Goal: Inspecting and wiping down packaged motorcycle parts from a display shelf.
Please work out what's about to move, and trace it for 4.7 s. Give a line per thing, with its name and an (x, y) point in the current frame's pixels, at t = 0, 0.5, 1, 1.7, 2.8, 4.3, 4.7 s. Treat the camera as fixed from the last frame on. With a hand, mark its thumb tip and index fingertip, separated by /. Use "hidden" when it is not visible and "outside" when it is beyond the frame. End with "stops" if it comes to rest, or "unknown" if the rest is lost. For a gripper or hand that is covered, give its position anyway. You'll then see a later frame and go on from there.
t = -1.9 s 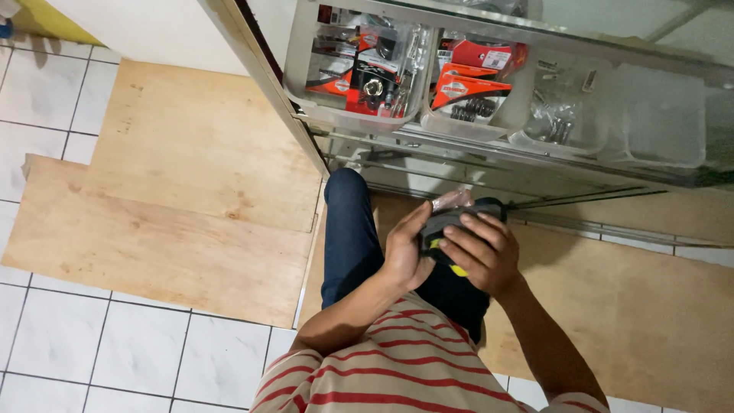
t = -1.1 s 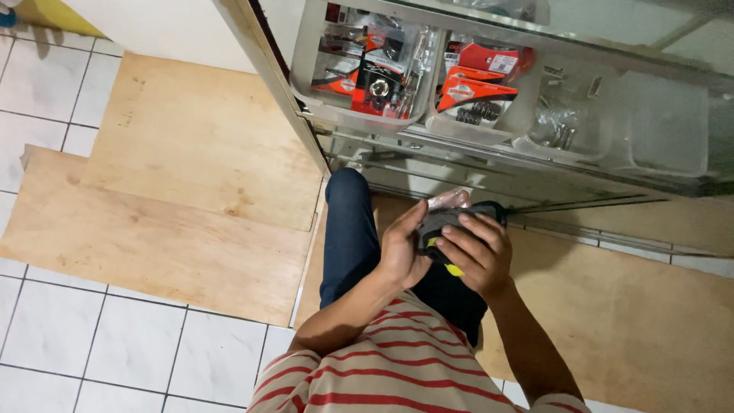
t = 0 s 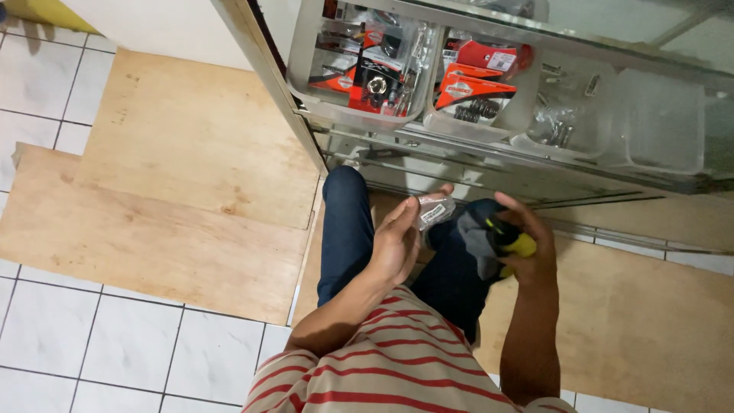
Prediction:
yellow and grey cleaning cloth: (495, 239) (460, 251) (495, 225) (478, 211) (474, 180) (485, 212) (419, 230)
small clear plastic parts packet: (434, 211) (430, 208) (420, 201) (432, 204) (445, 212) (414, 201) (417, 196)
left hand: (411, 198)/(442, 196) (410, 205)/(437, 184) (402, 188)/(425, 174) (415, 201)/(432, 182) (433, 225)/(450, 193) (400, 197)/(415, 178) (402, 198)/(421, 178)
right hand: (492, 251)/(502, 202) (455, 259)/(464, 229) (491, 229)/(499, 207) (481, 212)/(486, 199) (479, 189)/(475, 170) (482, 222)/(493, 196) (429, 239)/(427, 217)

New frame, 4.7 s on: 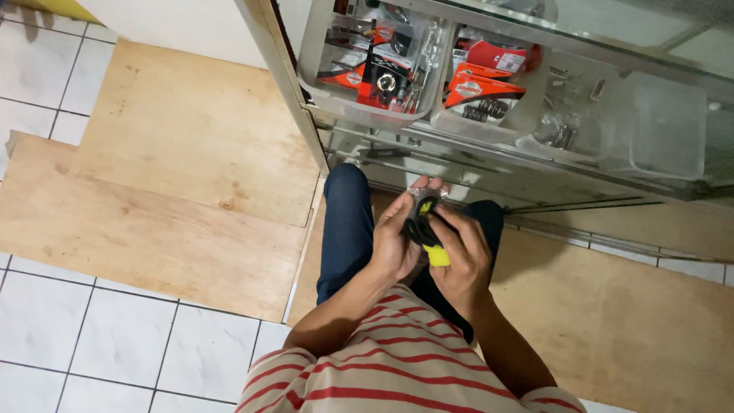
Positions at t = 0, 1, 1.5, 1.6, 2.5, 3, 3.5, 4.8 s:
yellow and grey cleaning cloth: (425, 228) (429, 235) (439, 247) (441, 250) (420, 234) (425, 236) (430, 238) (456, 251)
small clear plastic parts packet: (423, 195) (421, 200) (465, 212) (505, 217) hidden hidden hidden hidden
black and red blister pack: (383, 81) (383, 81) (383, 81) (383, 81) (383, 81) (383, 81) (389, 87) (400, 189)
left hand: (408, 197)/(428, 178) (403, 199)/(422, 187) (463, 217)/(465, 207) (505, 224)/(507, 211) (554, 92)/(566, 87) (513, 243)/(540, 224) (378, 79)/(370, 65) (372, 186)/(399, 170)
right hand: (435, 237)/(434, 215) (436, 239)/(431, 229) (446, 253)/(443, 236) (441, 248)/(440, 234) (422, 247)/(425, 225) (446, 235)/(445, 231) (433, 243)/(434, 227) (454, 251)/(465, 236)

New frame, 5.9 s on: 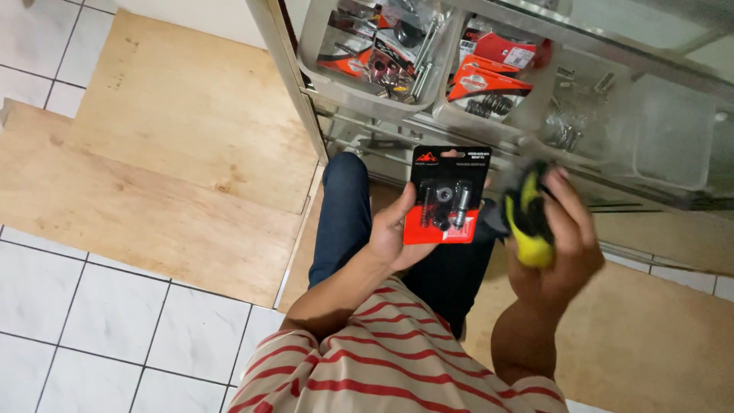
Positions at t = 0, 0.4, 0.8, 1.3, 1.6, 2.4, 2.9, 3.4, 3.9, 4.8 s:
yellow and grey cleaning cloth: (523, 218) (436, 247) (465, 178) (432, 265) (474, 184) (478, 190) (432, 270) (451, 204) (511, 226) (456, 253)
black and red blister pack: (446, 195) (430, 178) (449, 204) (441, 195) (450, 212) (453, 215) (446, 194) (449, 197) (445, 190) (433, 181)
left hand: (405, 185)/(451, 158) (392, 164)/(437, 146) (414, 179)/(460, 172) (412, 167)/(460, 168) (418, 181)/(459, 181) (424, 187)/(463, 188) (418, 167)/(455, 166) (423, 169)/(460, 152) (411, 171)/(444, 150) (400, 168)/(445, 162)
right hand: (518, 217)/(540, 189) (449, 264)/(443, 230) (490, 194)/(490, 157) (448, 268)/(439, 233) (490, 205)/(489, 168) (501, 209)/(498, 173) (447, 271)/(435, 243) (468, 228)/(458, 190) (510, 226)/(530, 208) (457, 248)/(467, 220)

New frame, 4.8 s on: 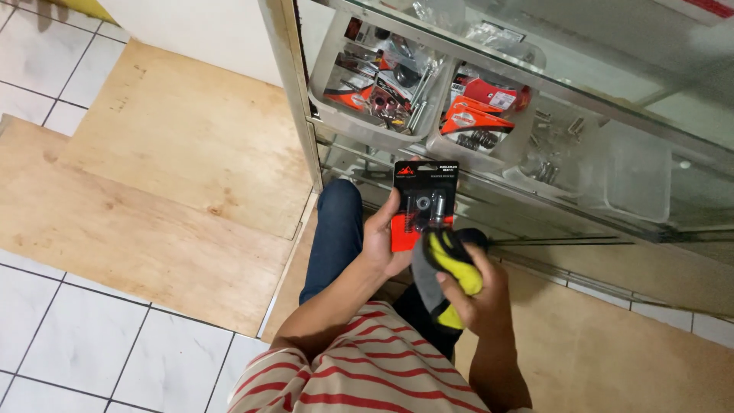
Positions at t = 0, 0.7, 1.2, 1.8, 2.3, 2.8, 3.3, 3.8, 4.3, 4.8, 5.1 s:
yellow and grey cleaning cloth: (445, 273) (442, 240) (466, 244) (435, 273) (429, 223) (432, 261) (398, 256) (436, 213) (430, 280) (439, 237) (448, 266)
black and red blister pack: (423, 204) (424, 206) (423, 205) (418, 198) (435, 222) (425, 209) (420, 207) (428, 222) (424, 209) (437, 224) (433, 217)
left hand: (392, 191)/(435, 187) (395, 194)/(432, 181) (392, 190)/(433, 184) (390, 183)/(432, 185) (406, 195)/(441, 189) (392, 183)/(439, 188) (389, 186)/(428, 191) (405, 192)/(439, 193) (395, 183)/(438, 190) (412, 195)/(445, 198) (408, 194)/(441, 199)
right hand: (446, 268)/(455, 242) (443, 252)/(457, 225) (459, 254)/(475, 229) (441, 287)/(446, 255) (449, 247)/(434, 209) (446, 277)/(435, 242) (417, 272)/(402, 244) (452, 231)/(448, 194) (435, 285)/(432, 263) (452, 252)/(441, 223) (460, 278)/(455, 243)

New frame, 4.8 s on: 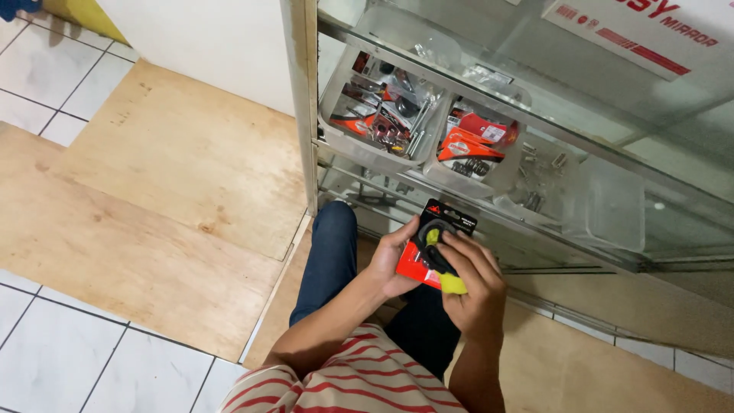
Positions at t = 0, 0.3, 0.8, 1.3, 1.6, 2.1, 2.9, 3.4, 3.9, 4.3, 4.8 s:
yellow and grey cleaning cloth: (439, 255) (446, 283) (450, 273) (460, 264) (470, 264) (470, 276) (475, 268) (476, 260) (475, 267) (469, 277) (458, 280)
black and red blister pack: (436, 243) (432, 237) (431, 233) (436, 234) (436, 235) (439, 233) (440, 233) (439, 231) stops
left hand: (413, 215)/(444, 220) (410, 213)/(440, 220) (408, 207)/(441, 213) (411, 210)/(443, 216) (411, 207)/(444, 209) (413, 204)/(445, 206) (415, 205)/(447, 207) (413, 205)/(446, 205) stops
right hand: (451, 270)/(442, 241) (457, 296)/(453, 261) (459, 283)/(461, 254) (465, 279)/(471, 247) (469, 276)/(478, 248) (471, 284)/(481, 257) (478, 276)/(490, 250) (479, 272)/(495, 248) (476, 277)/(489, 251) (471, 290)/(480, 261) (460, 291)/(468, 259)

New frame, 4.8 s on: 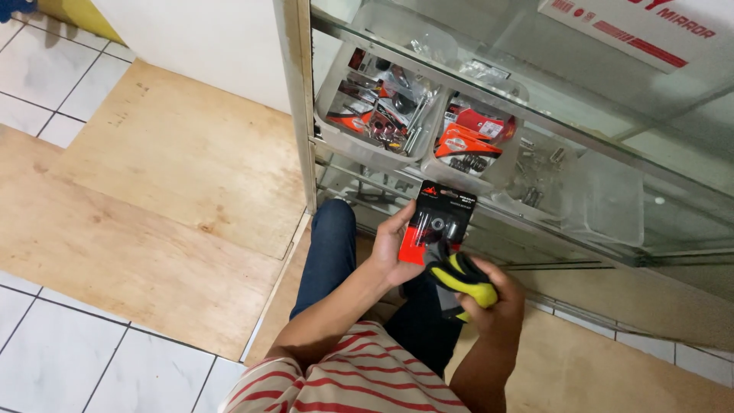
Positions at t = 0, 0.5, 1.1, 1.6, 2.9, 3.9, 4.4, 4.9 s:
yellow and grey cleaning cloth: (460, 279) (449, 278) (447, 276) (456, 268) (478, 255) (436, 280) (463, 265) (470, 270)
right hand: (462, 289)/(469, 258) (454, 292)/(460, 259) (452, 285)/(458, 256) (457, 277)/(470, 249) (473, 267)/(495, 245) (445, 292)/(446, 259) (461, 272)/(476, 244) (467, 279)/(486, 253)

